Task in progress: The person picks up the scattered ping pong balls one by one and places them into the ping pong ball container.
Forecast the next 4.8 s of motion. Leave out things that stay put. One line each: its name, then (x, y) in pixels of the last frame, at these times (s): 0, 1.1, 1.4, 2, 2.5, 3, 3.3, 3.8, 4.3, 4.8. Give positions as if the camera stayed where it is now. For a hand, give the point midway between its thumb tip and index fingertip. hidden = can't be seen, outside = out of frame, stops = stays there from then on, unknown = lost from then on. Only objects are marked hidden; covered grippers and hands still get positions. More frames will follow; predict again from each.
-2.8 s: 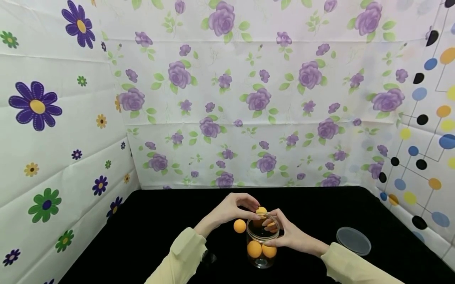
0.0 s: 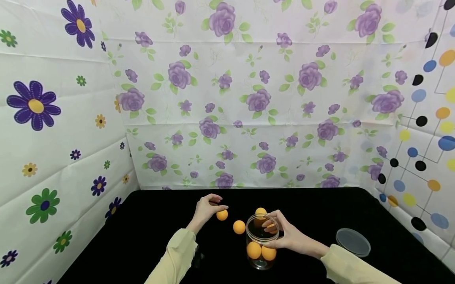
left hand: (222, 201) (220, 205) (220, 206) (221, 208) (221, 209) (221, 211) (221, 211) (221, 209) (222, 208) (224, 206)

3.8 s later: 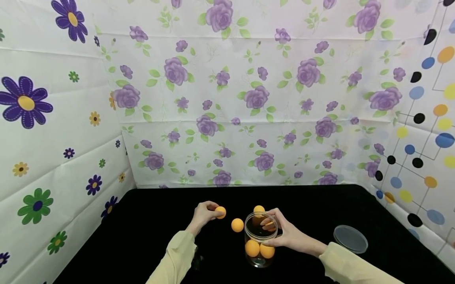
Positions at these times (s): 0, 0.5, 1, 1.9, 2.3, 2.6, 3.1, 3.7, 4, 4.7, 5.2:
orange ping pong ball: (220, 212) (222, 211) (224, 208) (230, 202) (234, 200) (237, 199) (244, 200) (251, 204) (254, 207) (258, 213) (261, 233)
left hand: (219, 208) (220, 206) (222, 204) (229, 198) (232, 196) (235, 195) (242, 196) (249, 200) (252, 203) (256, 208) (255, 208)

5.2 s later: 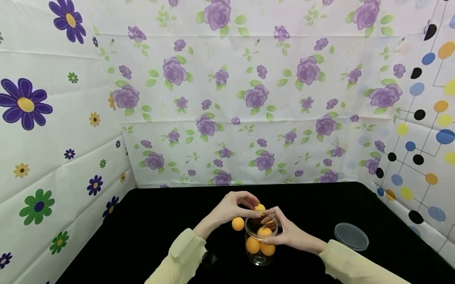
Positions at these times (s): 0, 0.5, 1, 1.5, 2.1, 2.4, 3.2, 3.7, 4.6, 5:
left hand: (255, 207) (254, 206) (248, 199) (238, 198) (232, 202) (231, 203) (230, 206) (231, 209) (232, 213) (234, 214)

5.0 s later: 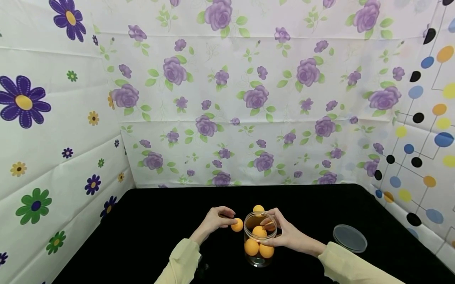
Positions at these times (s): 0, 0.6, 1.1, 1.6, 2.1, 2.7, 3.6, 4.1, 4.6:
orange ping pong ball: (237, 225) (237, 224) (237, 224) (237, 224) (238, 225) (235, 219) (237, 211) (242, 207) (243, 205)
left hand: (233, 215) (234, 216) (235, 217) (235, 219) (236, 220) (234, 214) (235, 206) (239, 202) (241, 200)

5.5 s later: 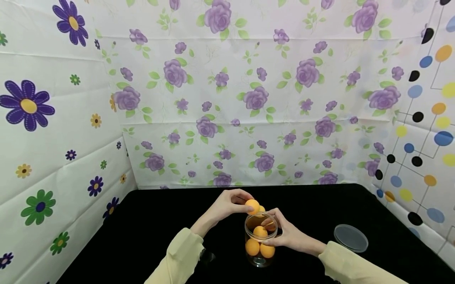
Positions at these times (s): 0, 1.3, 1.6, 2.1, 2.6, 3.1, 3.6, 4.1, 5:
orange ping pong ball: (252, 207) (260, 248) stops
left hand: (250, 201) (256, 210) (254, 207) (249, 211) (251, 219) stops
right hand: (261, 225) (261, 225) (261, 224) (261, 224) (261, 224) (260, 225) (260, 225) (264, 221) (275, 217)

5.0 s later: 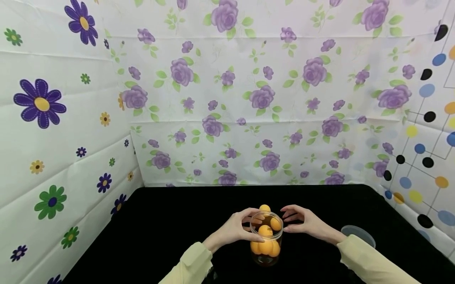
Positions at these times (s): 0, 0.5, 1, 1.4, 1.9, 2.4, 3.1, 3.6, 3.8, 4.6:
orange ping pong ball: (276, 224) (276, 224) (276, 224) (276, 224) (276, 224) (275, 224) (276, 222) (278, 218) (279, 217) (277, 211)
right hand: (280, 216) (277, 214) (274, 213) (272, 215) (271, 217) (270, 219) (270, 219) (272, 214) (272, 214) (272, 208)

